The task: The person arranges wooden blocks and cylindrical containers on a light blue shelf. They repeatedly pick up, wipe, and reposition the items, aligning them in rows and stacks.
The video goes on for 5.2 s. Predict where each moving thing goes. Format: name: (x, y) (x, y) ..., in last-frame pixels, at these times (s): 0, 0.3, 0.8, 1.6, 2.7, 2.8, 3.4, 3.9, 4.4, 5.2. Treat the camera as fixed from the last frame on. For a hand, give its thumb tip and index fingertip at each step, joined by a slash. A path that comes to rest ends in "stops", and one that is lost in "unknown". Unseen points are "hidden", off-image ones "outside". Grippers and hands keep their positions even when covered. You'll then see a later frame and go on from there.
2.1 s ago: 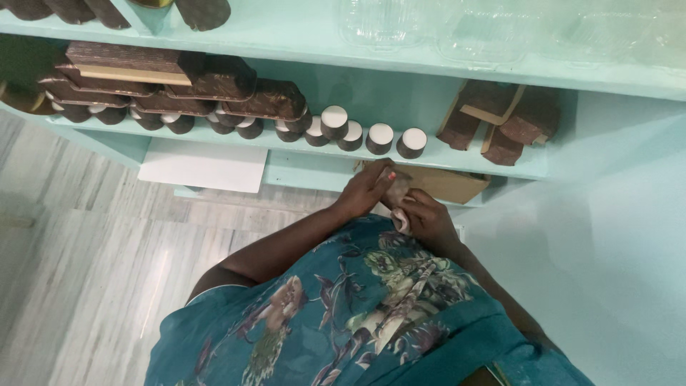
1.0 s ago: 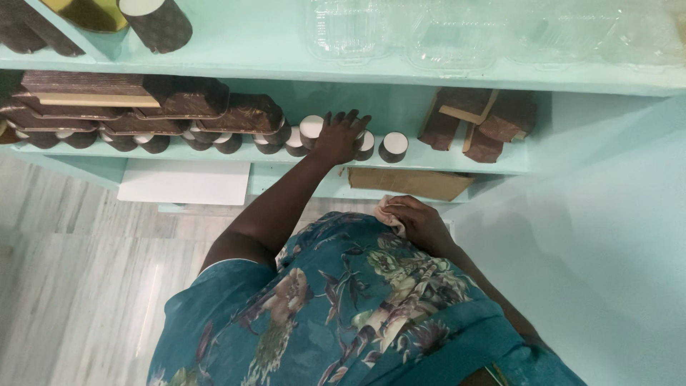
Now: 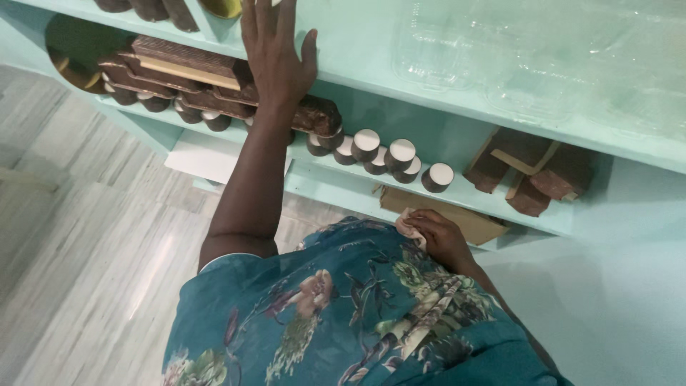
brown paper cup with white base: hidden hidden hidden (306, 24) (356, 205) (354, 209) (323, 217) (324, 217) (346, 234) (451, 170)
pale pink wiping cloth: (411, 227) (410, 229) (408, 233) (405, 253) (375, 237) (362, 244) (332, 242) (340, 249) (366, 257) (446, 236)
left hand: (310, 34)/outside (317, 8)/outside (327, 19)/outside (308, 17)/(297, 1) (358, 224)/(359, 179) (354, 228)/(361, 188) (327, 225)/(340, 203) (327, 237)/(334, 200) (337, 253)/(355, 231) (440, 188)/(455, 154)
right hand: (422, 229)/(408, 221) (420, 229)/(408, 222) (418, 233)/(405, 225) (419, 254)/(405, 244) (373, 220)/(370, 208) (362, 224)/(358, 208) (334, 236)/(327, 227) (341, 232)/(334, 220) (370, 224)/(359, 226) (469, 216)/(444, 211)

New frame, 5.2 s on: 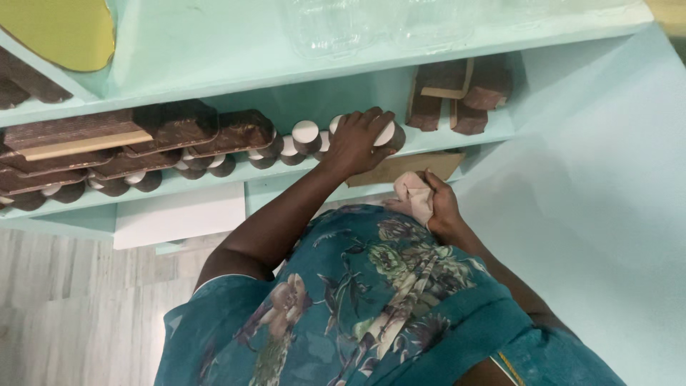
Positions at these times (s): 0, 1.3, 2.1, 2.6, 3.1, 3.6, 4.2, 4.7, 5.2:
pale pink wiping cloth: (414, 196) (477, 186) (504, 189) (489, 189) (395, 231) (351, 247) (379, 192) (382, 178) (476, 176)
long brown block-shaped mold with tan edge: (488, 81) (488, 81) (478, 67) (507, 86) (407, 165) (353, 195) (324, 183) (350, 201) (365, 125)
left hand: (389, 154)/(390, 115) (449, 109)/(439, 78) (489, 78)/(479, 81) (450, 131)/(460, 94) (391, 196)/(384, 153) (339, 221)/(330, 179) (309, 221)/(306, 182) (334, 217)/(352, 198) (346, 147)/(357, 114)
right hand: (427, 168)/(403, 173) (488, 157)/(461, 168) (521, 162)/(491, 173) (512, 157)/(481, 163) (391, 207)/(384, 186) (342, 217)/(337, 197) (393, 176)/(395, 169) (385, 194)/(371, 189) (489, 152)/(486, 141)

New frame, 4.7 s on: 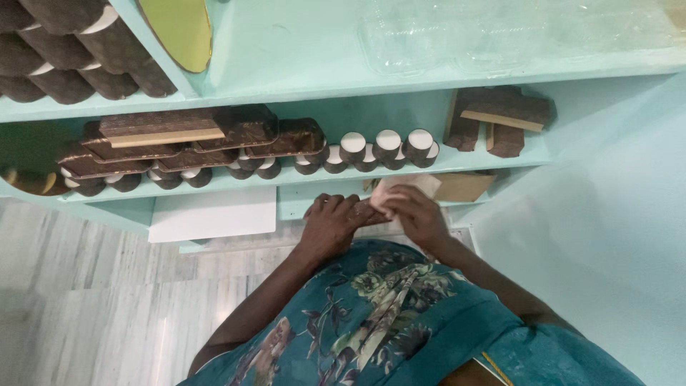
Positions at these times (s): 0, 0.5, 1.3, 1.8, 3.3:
pale pink wiping cloth: (401, 191) (493, 196) (502, 205) (491, 208) (463, 216)
long brown block-shaped mold with tan edge: (370, 209) (386, 141) (378, 137) (377, 143) (386, 130)
left hand: (353, 224)/(371, 208) (369, 161)/(382, 131) (361, 155)/(377, 121) (362, 165)/(373, 126) (367, 147)/(379, 112)
right hand: (403, 206)/(390, 200) (507, 174)/(504, 163) (515, 183)/(513, 171) (502, 185)/(498, 174) (454, 186)/(448, 174)

